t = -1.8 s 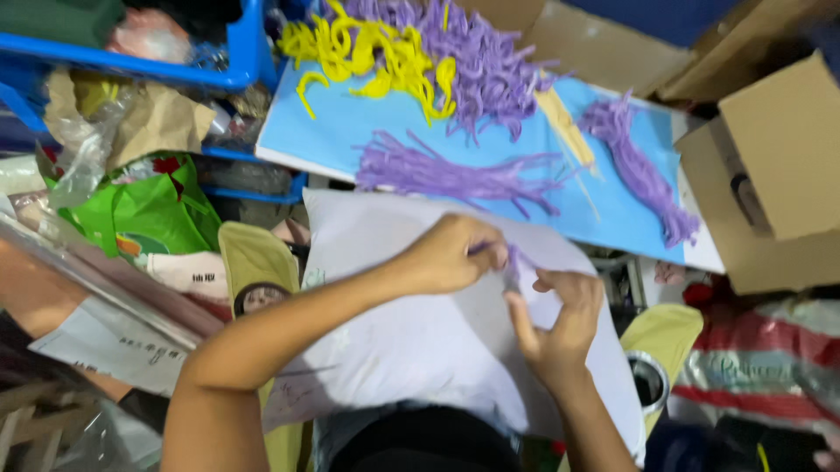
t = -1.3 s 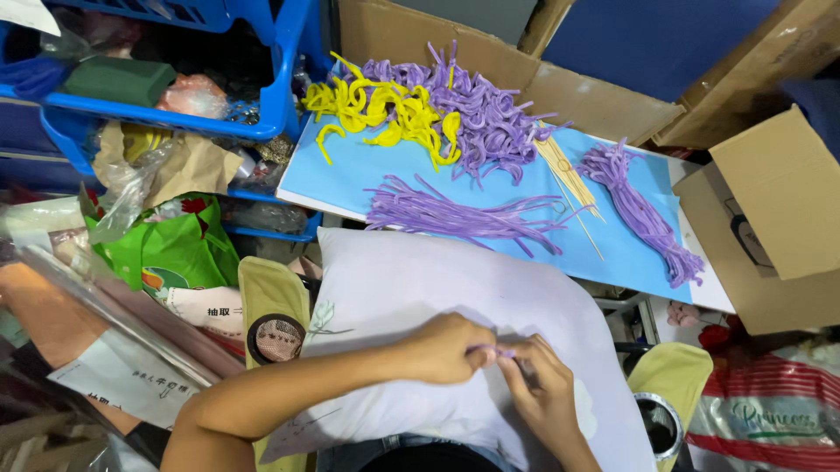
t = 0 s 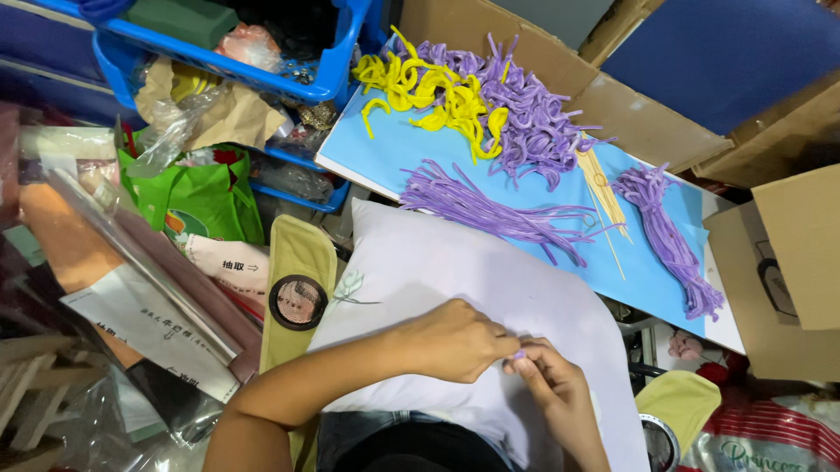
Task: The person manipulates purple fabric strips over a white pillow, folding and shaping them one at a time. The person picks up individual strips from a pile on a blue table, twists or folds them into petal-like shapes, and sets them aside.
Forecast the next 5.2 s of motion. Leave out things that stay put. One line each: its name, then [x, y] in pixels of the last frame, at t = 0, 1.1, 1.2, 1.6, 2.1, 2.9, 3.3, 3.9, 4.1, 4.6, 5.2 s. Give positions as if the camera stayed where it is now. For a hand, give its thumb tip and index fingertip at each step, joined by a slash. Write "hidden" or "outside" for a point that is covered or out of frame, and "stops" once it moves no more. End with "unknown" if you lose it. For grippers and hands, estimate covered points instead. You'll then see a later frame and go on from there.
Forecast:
purple pipe-cleaner petal: [517, 354] [521, 366] [528, 352] [532, 301] [572, 292] [562, 323] [556, 312] [557, 320] [563, 315] [542, 325] [557, 329]
left hand: [495, 359]/[500, 350] [497, 362]/[499, 368] [511, 342]/[510, 351] [549, 309]/[574, 275] [587, 305]/[564, 324] [556, 334]/[540, 339] [565, 316]/[554, 328] [565, 333]/[563, 345] [564, 320]/[562, 330] [542, 334]/[547, 341] [533, 330]/[528, 348]
right hand: [518, 360]/[508, 372] [527, 372]/[514, 382] [530, 357]/[518, 357] [540, 333]/[532, 358] [544, 319]/[522, 336] [575, 323]/[579, 353] [574, 332]/[573, 320] [577, 334]/[582, 339] [584, 328]/[581, 315] [568, 329]/[556, 331] [597, 325]/[588, 337]

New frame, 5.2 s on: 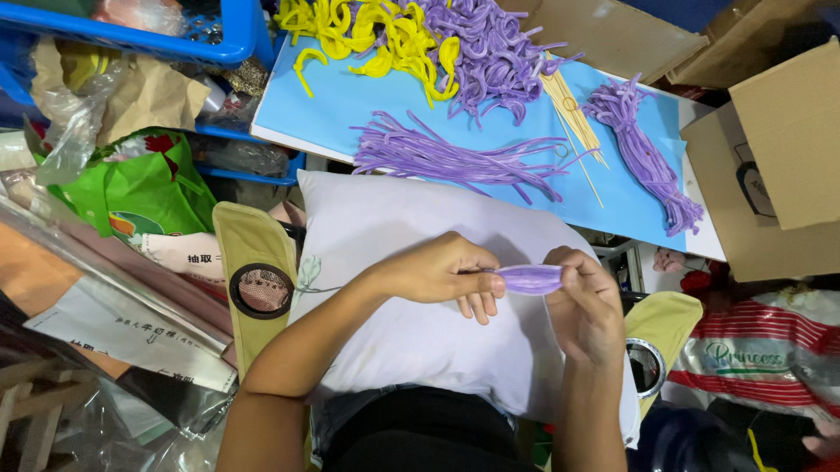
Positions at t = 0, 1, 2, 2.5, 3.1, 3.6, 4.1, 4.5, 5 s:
purple pipe-cleaner petal: [529, 279] [531, 314] [533, 281] [532, 290] [533, 265] [535, 276] [524, 272] [518, 272] [509, 274]
left hand: [503, 286]/[500, 303] [503, 322]/[499, 335] [494, 287]/[533, 281] [503, 294]/[539, 287] [518, 281]/[521, 270] [515, 291]/[516, 289] [515, 291]/[508, 288] [511, 289]/[499, 290] [510, 292]/[496, 294]
right hand: [571, 268]/[563, 282] [564, 286]/[555, 306] [569, 289]/[555, 270] [518, 305]/[538, 252] [531, 283]/[579, 257] [529, 296]/[585, 259] [531, 294]/[582, 259] [528, 295]/[575, 263] [524, 296]/[577, 263]

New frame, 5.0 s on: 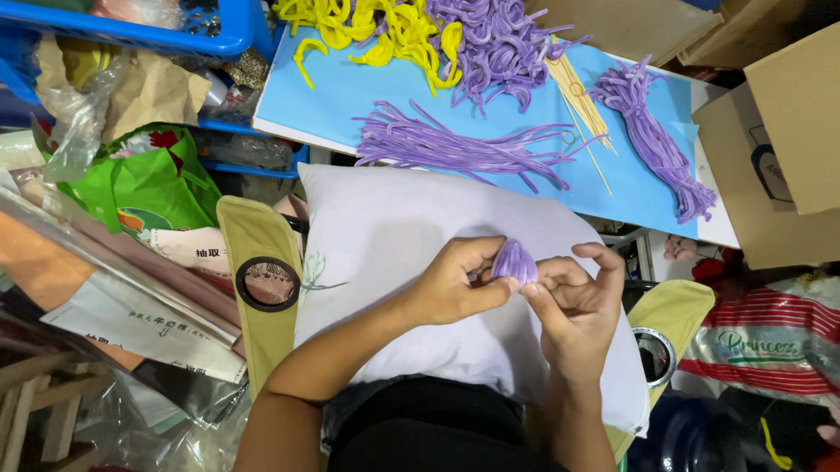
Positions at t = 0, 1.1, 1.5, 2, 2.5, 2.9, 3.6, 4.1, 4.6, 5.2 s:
purple pipe-cleaner petal: [513, 264] [527, 283] [455, 241] [480, 285] [490, 288] [491, 299] [523, 287] [519, 284] [513, 289] [501, 248]
left hand: [514, 282]/[499, 283] [524, 303]/[563, 295] [439, 203]/[437, 261] [488, 244]/[450, 281] [500, 261]/[468, 286] [501, 269]/[468, 290] [511, 289]/[504, 298] [501, 285]/[502, 294] [507, 297]/[490, 302] [498, 258]/[491, 259]
right hand: [529, 285]/[583, 250] [518, 302]/[508, 298] [533, 271]/[530, 246] [506, 283]/[489, 286] [497, 299]/[497, 280] [502, 309]/[495, 305] [544, 286]/[525, 291] [524, 295]/[518, 292] [522, 304]/[518, 303] [504, 280]/[499, 269]

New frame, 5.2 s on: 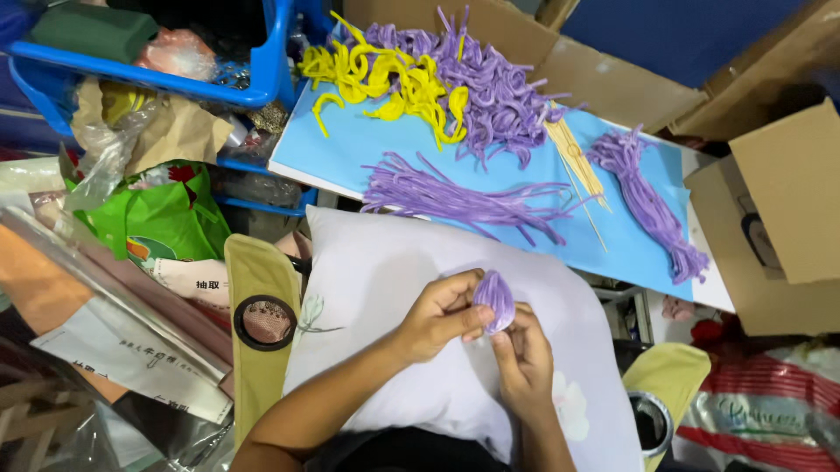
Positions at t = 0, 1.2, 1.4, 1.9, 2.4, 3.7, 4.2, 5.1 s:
purple pipe-cleaner petal: [493, 302] [601, 136] [667, 114] hidden hidden hidden hidden hidden
small bunch of purple pipe cleaners: hidden hidden hidden hidden hidden [617, 195] [459, 225] [533, 306]
left hand: [490, 312]/[484, 312] [435, 199]/[464, 206] [434, 206]/[461, 207] [437, 211]/[456, 222] [463, 242]/[480, 250] [515, 195]/[492, 160] [456, 215]/[473, 247] [533, 309]/[543, 338]
right hand: [496, 332]/[492, 321] [570, 170]/[577, 168] [611, 124]/[615, 117] [484, 165]/[484, 168] [448, 182]/[449, 181] [626, 216]/[597, 213] [491, 318]/[487, 327] [599, 273]/[602, 254]

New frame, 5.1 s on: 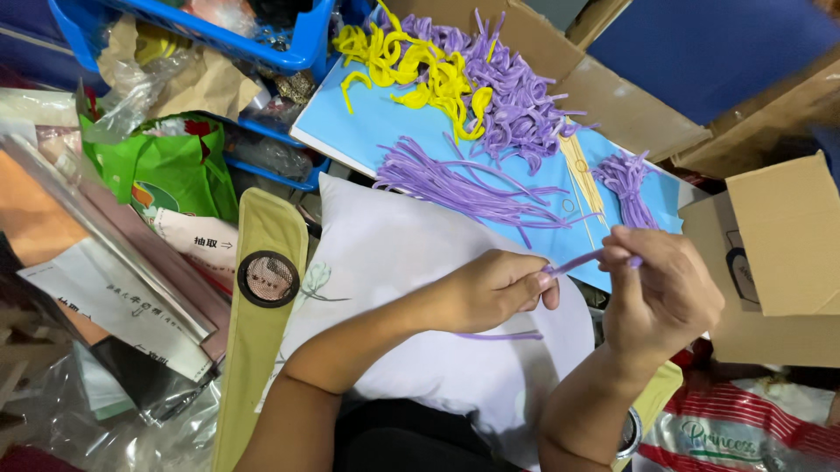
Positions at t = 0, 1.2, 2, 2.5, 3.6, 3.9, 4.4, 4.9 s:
small bunch of purple pipe cleaners: [549, 273] [547, 285] [533, 282] [532, 272] [431, 347] [481, 308] [432, 291] [407, 261]
left hand: [546, 277]/[550, 307] [542, 290]/[530, 312] [535, 285]/[539, 318] [534, 271]/[510, 305] [527, 347]/[536, 366] [475, 299]/[510, 260] [417, 292]/[473, 262] [281, 287]/[349, 237]
right hand: [616, 243]/[620, 230] [676, 261]/[657, 269] [563, 276]/[571, 269] [553, 267]/[554, 258] [541, 339]/[538, 334] [527, 308]/[479, 264] [480, 277]/[473, 297] [535, 248]/[516, 249]

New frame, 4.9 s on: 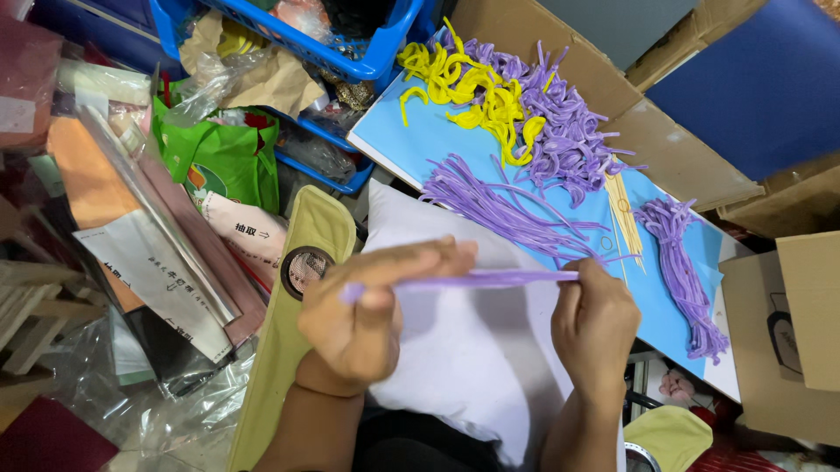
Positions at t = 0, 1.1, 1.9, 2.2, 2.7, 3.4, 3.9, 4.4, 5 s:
small bunch of purple pipe cleaners: [466, 281] [448, 268] [434, 267] [435, 263] [458, 265] [585, 298] [541, 355] [608, 415] [705, 379]
left hand: [380, 294]/[435, 253] [384, 157]/[419, 168] [343, 181]/[380, 180] [337, 175]/[375, 172] [370, 204]/[400, 193] [585, 299]/[558, 325] [599, 328]/[594, 368] [615, 418]/[574, 426] [773, 342]/[766, 375]
right hand: [583, 284]/[563, 282] [523, 372]/[512, 383] [542, 352]/[535, 381] [551, 355]/[539, 382] [588, 336]/[561, 345] [596, 305]/[609, 326] [599, 335]/[604, 333] [628, 404]/[617, 410] [653, 420]/[684, 392]

